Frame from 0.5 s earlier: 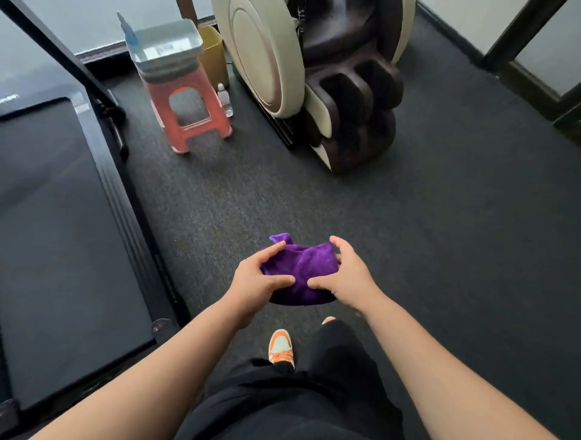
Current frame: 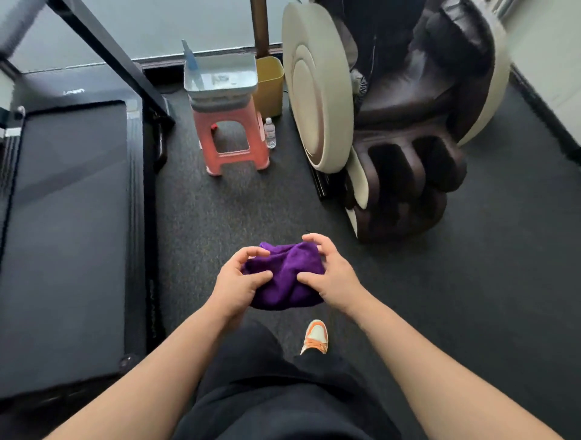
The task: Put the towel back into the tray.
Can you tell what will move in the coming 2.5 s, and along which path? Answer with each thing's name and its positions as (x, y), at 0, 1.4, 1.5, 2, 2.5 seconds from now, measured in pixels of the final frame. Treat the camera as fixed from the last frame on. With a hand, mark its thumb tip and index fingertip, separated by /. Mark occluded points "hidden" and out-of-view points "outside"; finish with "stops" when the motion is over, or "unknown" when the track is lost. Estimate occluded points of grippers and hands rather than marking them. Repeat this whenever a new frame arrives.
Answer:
purple towel: (285, 275) (223, 55) (223, 56) (226, 75) (225, 74)
left hand: (271, 278)/(270, 260) (219, 61)/(213, 57) (221, 61)/(213, 58) (226, 78)/(216, 74) (231, 78)/(222, 74)
right hand: (297, 280)/(299, 239) (234, 48)/(231, 44) (232, 49)/(230, 46) (234, 72)/(235, 69) (229, 79)/(232, 73)

